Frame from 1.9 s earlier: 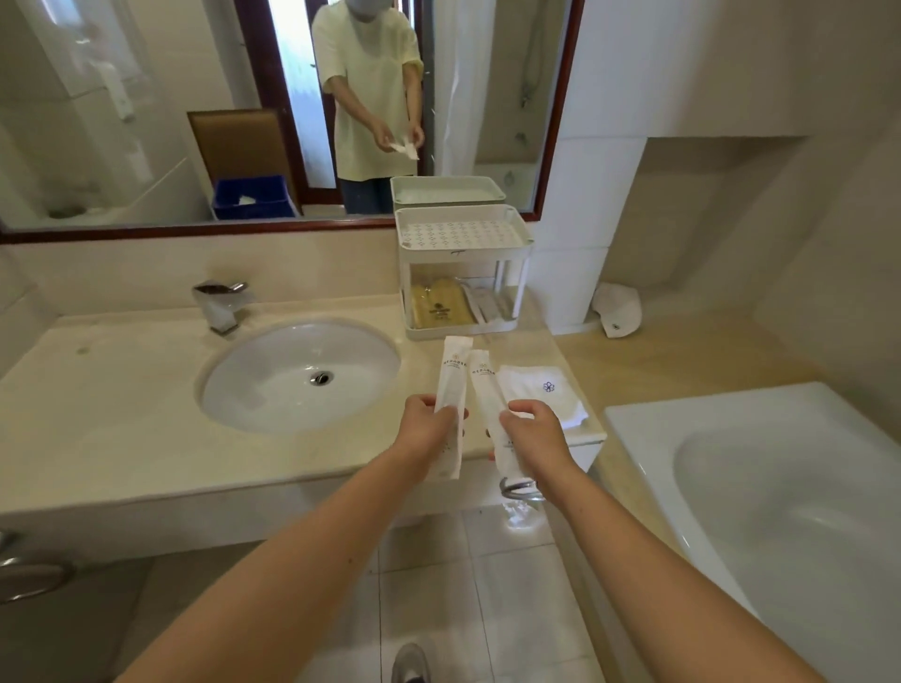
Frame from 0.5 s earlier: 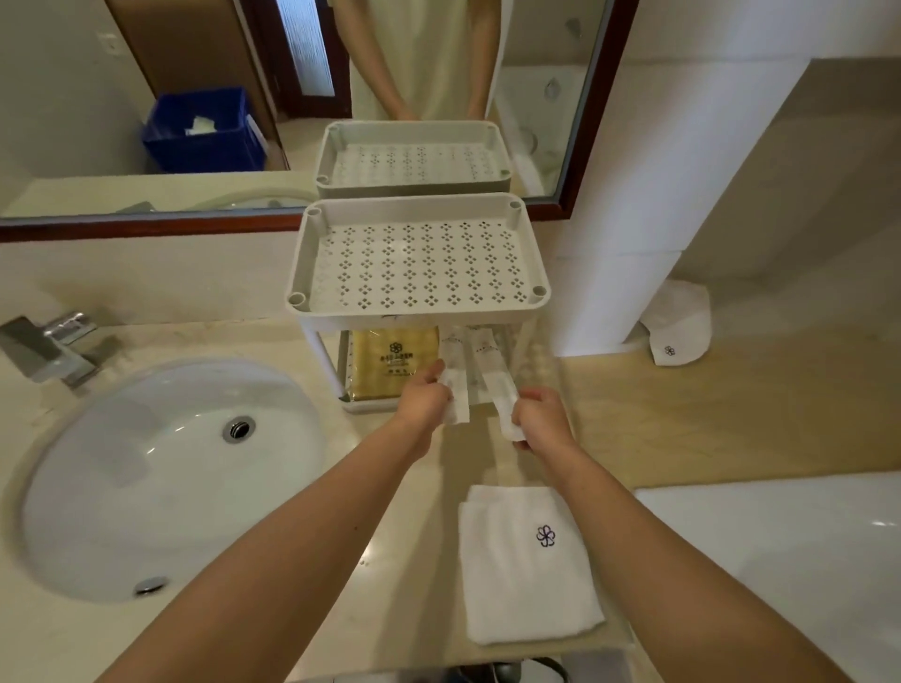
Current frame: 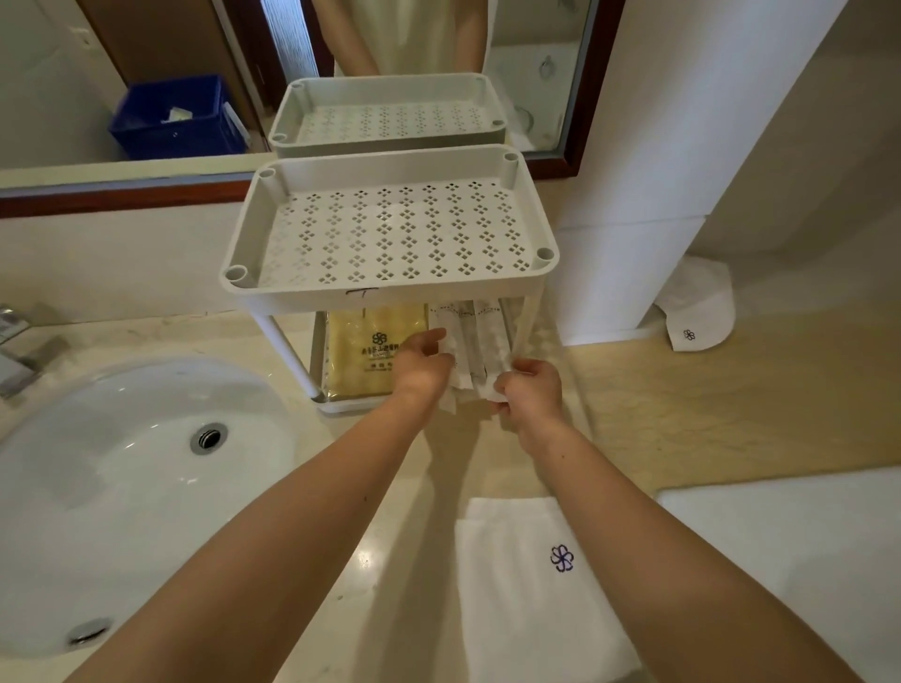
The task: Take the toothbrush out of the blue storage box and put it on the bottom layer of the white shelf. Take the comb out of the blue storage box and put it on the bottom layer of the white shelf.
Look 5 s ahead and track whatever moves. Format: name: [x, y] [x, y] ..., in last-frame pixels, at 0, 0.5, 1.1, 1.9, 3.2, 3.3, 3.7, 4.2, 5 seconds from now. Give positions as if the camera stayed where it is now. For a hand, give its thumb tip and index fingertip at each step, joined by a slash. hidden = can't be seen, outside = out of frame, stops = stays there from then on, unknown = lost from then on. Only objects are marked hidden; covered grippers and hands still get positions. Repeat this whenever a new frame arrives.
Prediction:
white toothbrush packet: [452, 352] [453, 352] [446, 370] [446, 370] hidden hidden hidden hidden hidden
left hand: [446, 356]/[443, 329] [444, 360]/[448, 337] [404, 435]/[413, 412] outside unknown
right hand: [497, 383]/[509, 363] [507, 382]/[499, 369] [474, 431]/[462, 416] outside/[86, 600] unknown

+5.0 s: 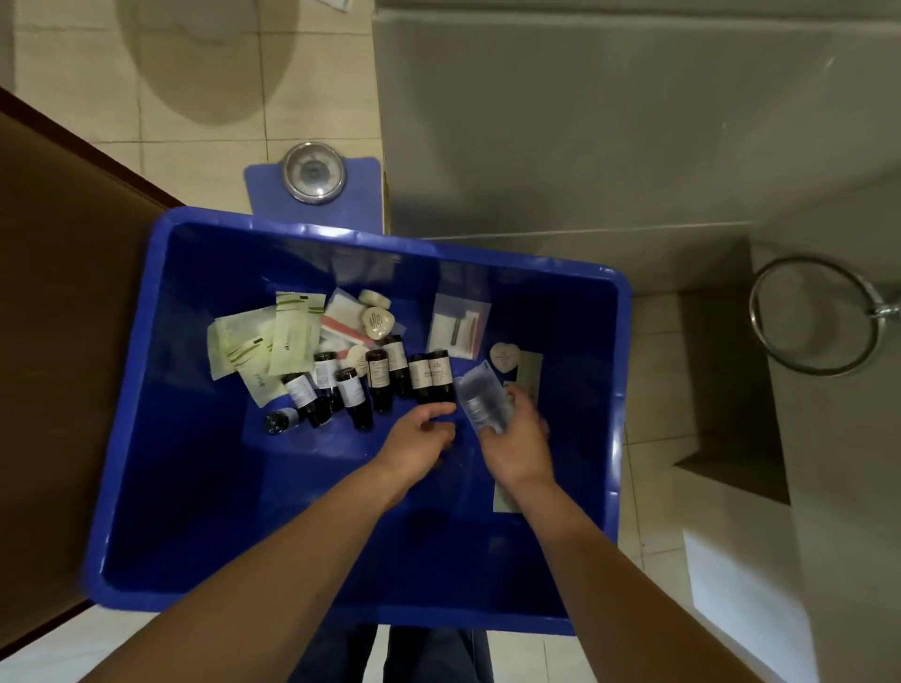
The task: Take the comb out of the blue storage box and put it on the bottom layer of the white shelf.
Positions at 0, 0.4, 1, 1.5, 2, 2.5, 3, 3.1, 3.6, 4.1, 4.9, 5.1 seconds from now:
translucent packet with dark comb: [484, 400] [475, 434] [470, 447] [440, 437] [441, 442] [436, 442] [429, 446] [432, 445] [436, 442] [492, 420] outside outside
long pale yellow packet: [520, 415] [520, 415] [520, 415] [520, 415] [505, 434] [492, 438] [491, 446] [490, 444] [498, 429] [564, 399] [855, 645] outside
left hand: [450, 426]/[454, 405] [459, 438]/[461, 412] [462, 432]/[469, 423] [438, 401]/[434, 397] [438, 406]/[434, 400] [435, 410]/[431, 403] [428, 415]/[423, 409] [431, 413]/[425, 407] [440, 409]/[435, 400] [526, 383]/[508, 368] unknown
right hand: [490, 427]/[499, 388] [492, 424]/[499, 398] [485, 427]/[476, 428] [485, 435]/[524, 395] [493, 437]/[534, 402] [478, 445]/[518, 428] [477, 448]/[494, 440] [474, 447]/[491, 439] [486, 454]/[480, 432] [586, 442]/[550, 461] unknown

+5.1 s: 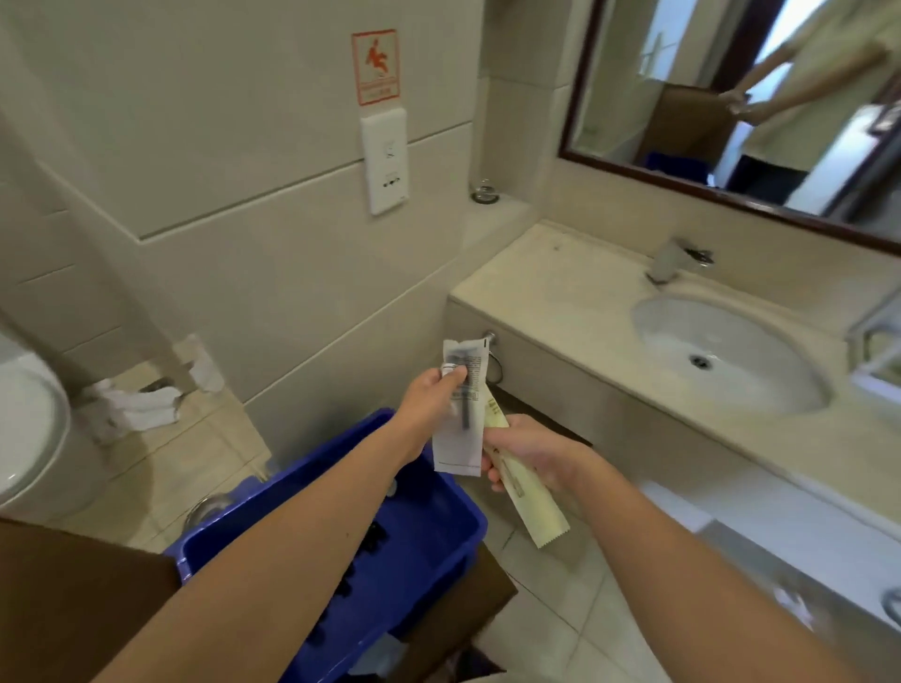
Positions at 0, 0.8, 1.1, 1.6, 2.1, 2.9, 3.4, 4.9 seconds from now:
translucent packet with dark comb: [462, 406] [781, 532] outside outside outside outside outside outside
long pale yellow packet: [521, 470] outside outside outside outside outside outside outside
left hand: [462, 369]/[469, 382] [767, 484]/[800, 516] [894, 509]/outside outside outside outside outside/[900, 346] outside/[884, 354]
right hand: [473, 443]/[470, 448] [876, 479]/[877, 487] outside outside outside outside outside outside

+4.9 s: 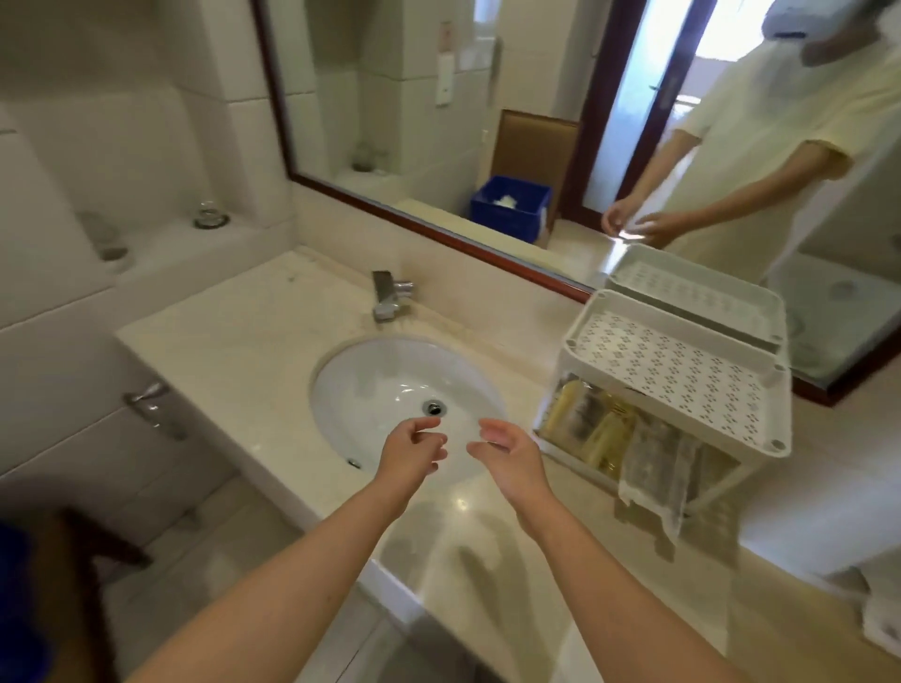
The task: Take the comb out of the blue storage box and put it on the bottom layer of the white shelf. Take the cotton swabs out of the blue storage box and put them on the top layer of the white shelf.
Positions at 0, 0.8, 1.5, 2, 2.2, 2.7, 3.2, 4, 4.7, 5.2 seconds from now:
left hand: [440, 439]/[438, 422] outside outside outside outside outside outside outside outside outside
right hand: [468, 444]/[478, 422] outside outside outside outside outside outside outside outside outside

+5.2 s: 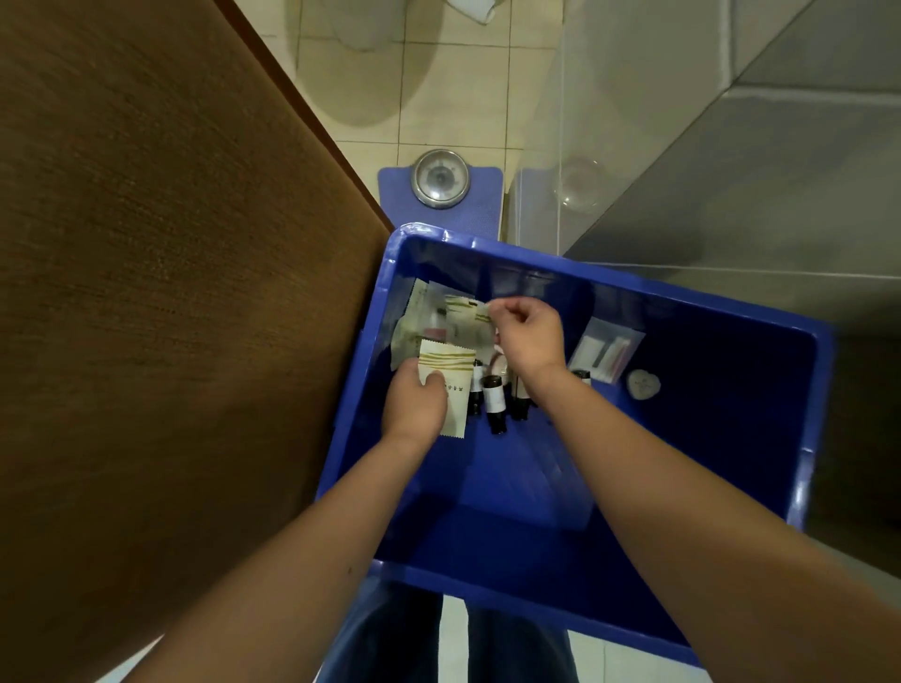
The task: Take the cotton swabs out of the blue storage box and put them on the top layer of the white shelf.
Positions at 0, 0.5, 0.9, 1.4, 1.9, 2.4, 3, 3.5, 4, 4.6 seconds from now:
small cream sachet with gold stripes: [446, 387] [485, 395] [627, 410] [879, 474] outside hidden hidden hidden hidden hidden
small cream sachet with gold stripes: [467, 327] [560, 384] [652, 406] [888, 458] outside hidden hidden hidden hidden hidden
left hand: [435, 374]/[447, 370] [476, 378]/[493, 380] [650, 380]/[655, 389] [893, 499]/outside outside unknown
right hand: [492, 305]/[485, 306] [616, 344]/[600, 345] [724, 365]/[714, 363] outside unknown

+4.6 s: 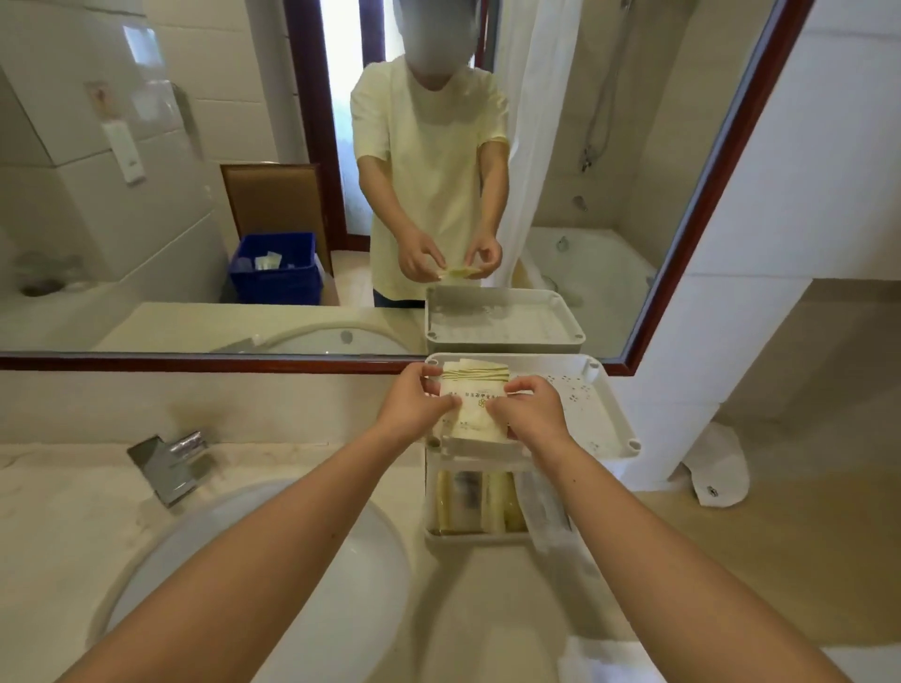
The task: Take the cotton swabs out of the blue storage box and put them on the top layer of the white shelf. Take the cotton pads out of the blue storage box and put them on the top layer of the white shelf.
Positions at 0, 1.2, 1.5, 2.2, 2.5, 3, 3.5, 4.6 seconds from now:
small cream sachet with gold stripes: [473, 401] [470, 426] [470, 424] [471, 428] [471, 428] [471, 428] hidden hidden
small cream sachet with gold stripes: [472, 394] [470, 420] [468, 417] [470, 422] [470, 422] [470, 422] hidden hidden
left hand: [457, 398]/[439, 372] [456, 419]/[456, 399] [456, 415]/[455, 397] [387, 486]/[376, 464] [317, 551]/[302, 526] outside unknown
right hand: [491, 403]/[503, 386] [484, 433]/[491, 419] [488, 420]/[495, 405] [429, 495]/[437, 465] [363, 555]/[377, 511] outside unknown

